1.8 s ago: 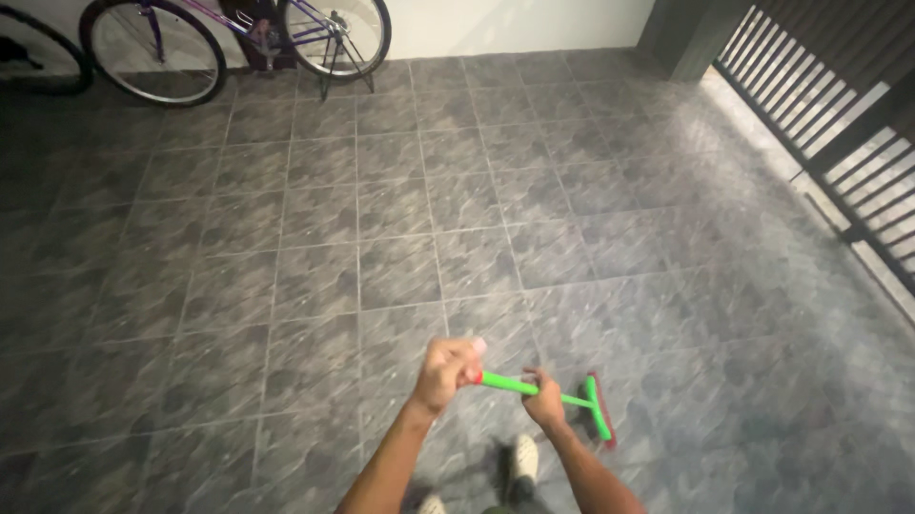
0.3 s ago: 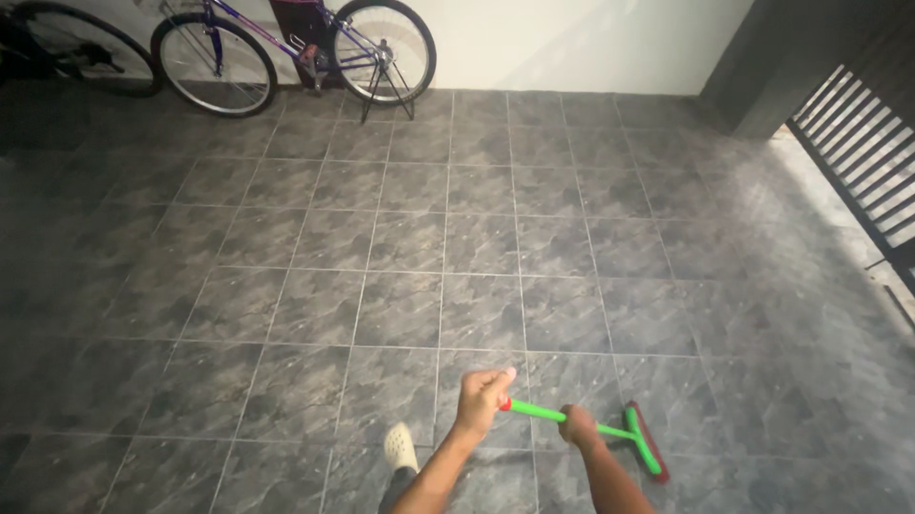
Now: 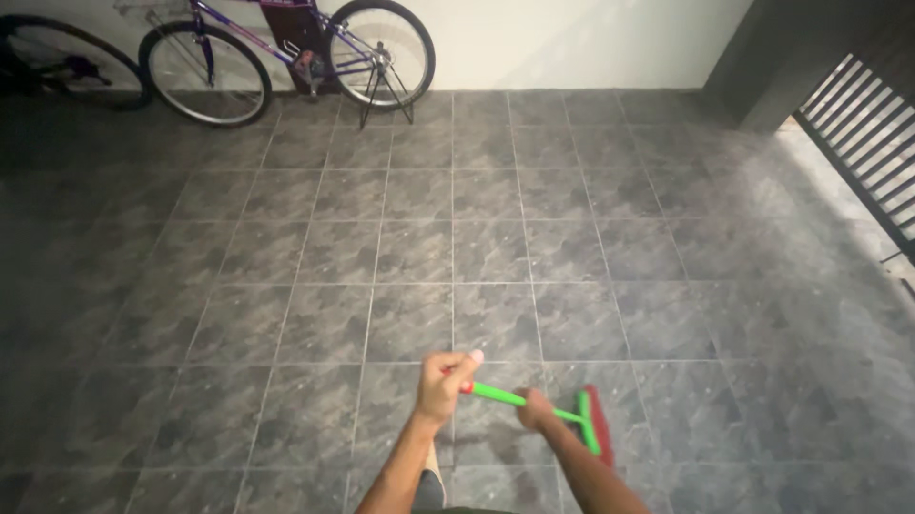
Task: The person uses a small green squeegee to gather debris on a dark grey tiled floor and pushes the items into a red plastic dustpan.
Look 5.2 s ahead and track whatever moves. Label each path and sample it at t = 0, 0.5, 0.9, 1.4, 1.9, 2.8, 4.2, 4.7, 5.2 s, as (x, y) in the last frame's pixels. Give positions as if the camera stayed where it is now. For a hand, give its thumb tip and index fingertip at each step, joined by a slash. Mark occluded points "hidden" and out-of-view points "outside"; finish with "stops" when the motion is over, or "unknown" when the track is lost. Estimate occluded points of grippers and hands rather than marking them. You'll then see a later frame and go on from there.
green and red squeegee broom: (529, 404) (478, 364) (558, 387) (443, 351) (533, 417) (471, 490) outside outside outside
left hand: (477, 356)/(464, 387) (391, 310)/(387, 337) (487, 334)/(484, 364) (389, 310)/(383, 347) (477, 405)/(471, 440) (411, 513)/outside outside outside outside
right hand: (516, 402)/(506, 397) (471, 367)/(465, 344) (540, 392)/(557, 379) (440, 357)/(442, 355) (526, 417)/(527, 406) (459, 463)/(453, 449) outside outside outside

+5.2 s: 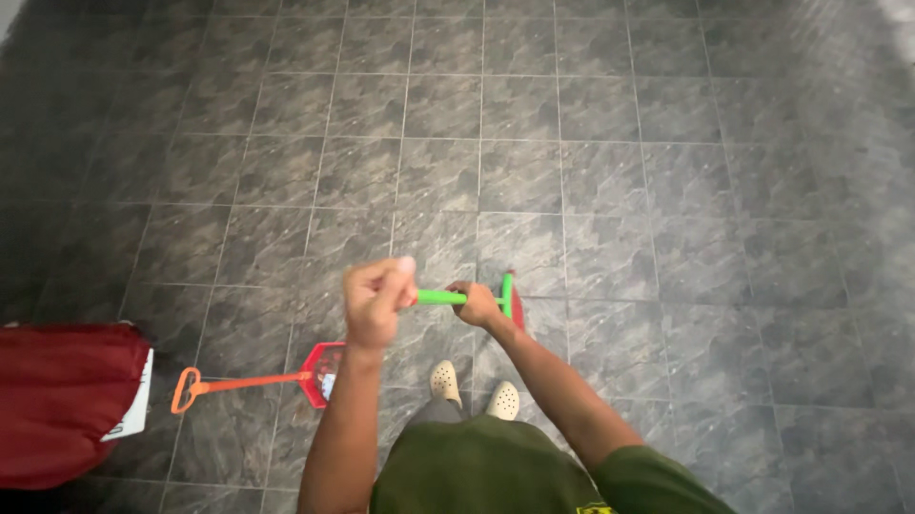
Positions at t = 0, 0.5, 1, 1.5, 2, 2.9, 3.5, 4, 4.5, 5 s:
green and red squeegee broom: (465, 298) (477, 309) (410, 339) (443, 333) (436, 340) (434, 343) (449, 335) (475, 325) (521, 253) (554, 219)
red dustpan with orange handle: (309, 376) (309, 376) (309, 376) (296, 384) (303, 371) (372, 358) (368, 346) (398, 327) (446, 288) (450, 248)
left hand: (409, 270)/(412, 301) (347, 253)/(354, 286) (315, 292)/(327, 320) (241, 328)/(251, 320) (230, 336)/(236, 331) (337, 345)/(334, 335) (330, 326)/(331, 329) (342, 298)/(343, 310) (400, 237)/(402, 250) (437, 202)/(433, 211)
right hand: (456, 307)/(449, 294) (465, 301)/(473, 294) (439, 334)/(433, 333) (425, 325)/(428, 339) (414, 327)/(414, 336) (411, 327)/(411, 335) (427, 319)/(429, 327) (454, 312)/(456, 318) (505, 239)/(504, 249) (540, 202)/(538, 212)

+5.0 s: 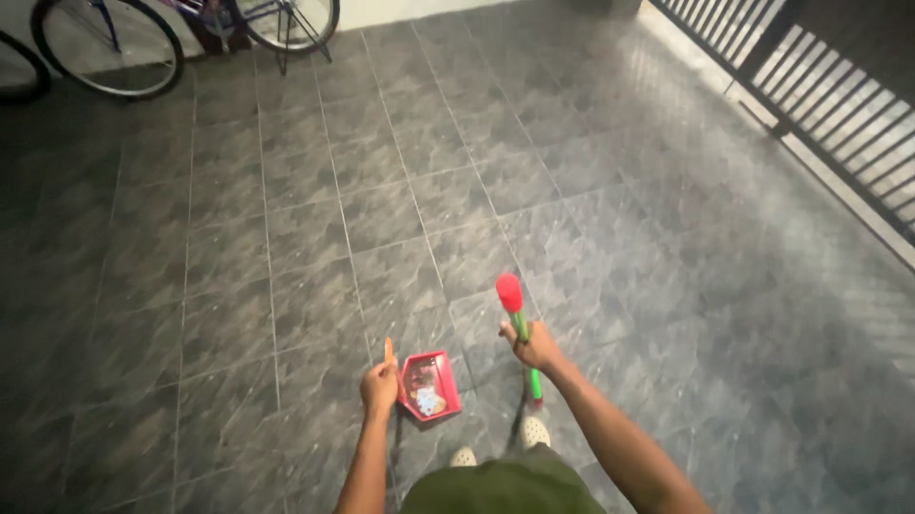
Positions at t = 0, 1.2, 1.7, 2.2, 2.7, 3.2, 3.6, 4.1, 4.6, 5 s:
green and red squeegee broom: (522, 334) (527, 337) (523, 339) (550, 329) (607, 351) (600, 318) (647, 305) (596, 298) (561, 226) (574, 224)
red dustpan with orange handle: (419, 384) (443, 358) stops
left hand: (397, 350)/(394, 359) (423, 300)/(416, 310) (432, 246)/(427, 243) (539, 298)/(543, 318) (582, 322)/(570, 351) (664, 289)/(635, 319) (656, 273)/(627, 298) (604, 255)/(587, 285) (541, 165)/(528, 202) (554, 194)/(537, 219)
right hand: (503, 322)/(503, 330) (511, 326)/(501, 323) (509, 341)/(501, 327) (544, 342)/(535, 327) (586, 358)/(586, 343) (547, 329)/(539, 318) (616, 314)/(613, 292) (571, 314)/(570, 309) (544, 252)/(544, 247) (559, 242)/(560, 238)

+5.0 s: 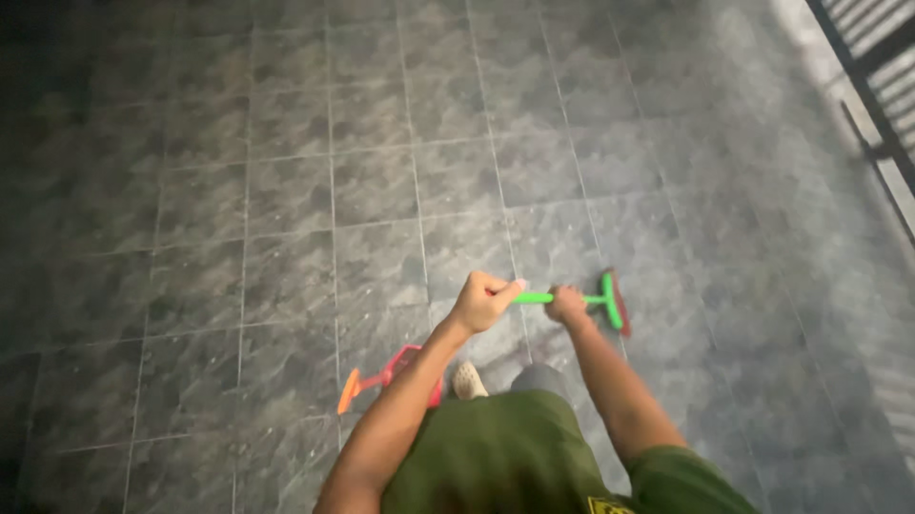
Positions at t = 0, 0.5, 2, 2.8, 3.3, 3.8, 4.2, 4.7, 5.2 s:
green and red squeegee broom: (555, 298) (469, 257) (439, 174) (461, 180) (384, 155) (473, 125) (465, 118) (375, 69) (431, 60)
left hand: (521, 284)/(496, 310) (464, 255)/(443, 284) (419, 133)/(393, 154) (413, 121)/(399, 153) (322, 75)/(323, 113) (420, 77)/(416, 104) (426, 68)/(414, 93) outside/(329, 25) outside/(351, 5)
right hand: (544, 299)/(547, 293) (446, 290)/(443, 284) (432, 208)/(428, 201) (456, 209)/(459, 209) (391, 193)/(386, 192) (474, 145)/(474, 142) (468, 146)/(470, 136) (371, 111)/(367, 111) (435, 101)/(436, 93)

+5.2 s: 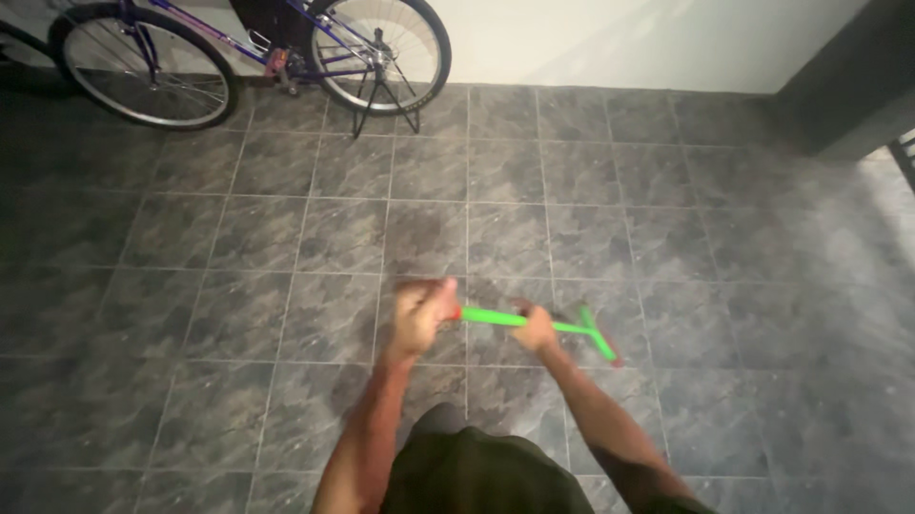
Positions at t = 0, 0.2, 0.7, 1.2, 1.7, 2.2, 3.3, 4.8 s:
green and red squeegee broom: (523, 321) (595, 333) (549, 330) (507, 313) (460, 294) (554, 278) hidden (469, 288)
left hand: (447, 283)/(440, 315) (528, 294)/(524, 319) (513, 265)/(501, 295) (507, 270)/(492, 303) (446, 254)/(436, 293) (503, 227)/(500, 254) (501, 159)/(490, 186) (451, 256)/(435, 288)
right hand: (511, 323)/(511, 307) (582, 335)/(591, 314) (532, 327)/(529, 319) (496, 280)/(487, 300) (451, 298)/(453, 298) (537, 285)/(537, 276) (463, 243)/(459, 240) (455, 289)/(446, 285)

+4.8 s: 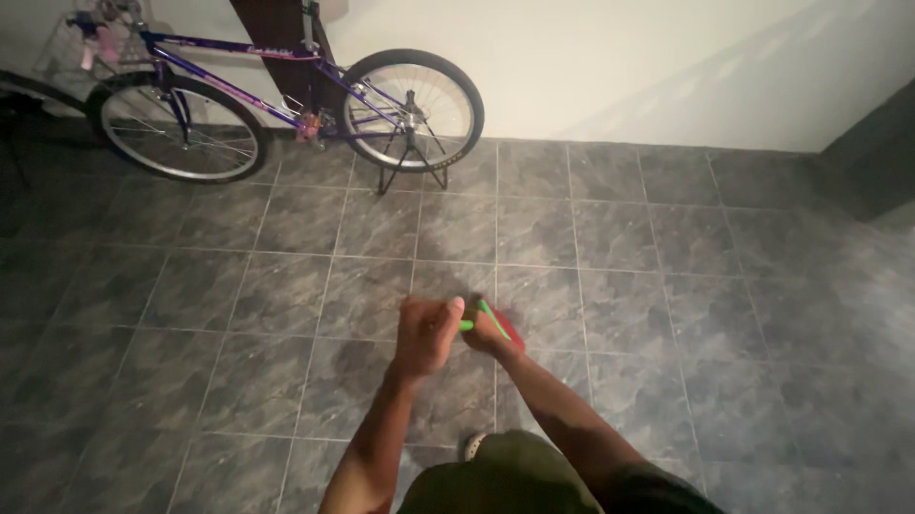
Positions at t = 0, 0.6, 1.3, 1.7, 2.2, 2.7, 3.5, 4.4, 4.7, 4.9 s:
green and red squeegee broom: (476, 324) (490, 356) (574, 381) (579, 408) (471, 380) (547, 408) (482, 411) outside outside outside
left hand: (460, 300)/(443, 330) (473, 362)/(469, 381) (511, 369)/(499, 397) (548, 398)/(530, 421) (519, 441)/(492, 462) (515, 438)/(506, 443) (508, 480)/(495, 496) outside outside outside
right hand: (463, 320)/(453, 316) (441, 355)/(437, 353) (553, 369)/(554, 359) (553, 396)/(552, 380) (444, 380)/(440, 378) (528, 393)/(529, 369) (446, 404)/(446, 396) (616, 483)/(623, 481) (560, 502)/(562, 495) (498, 492)/(504, 488)

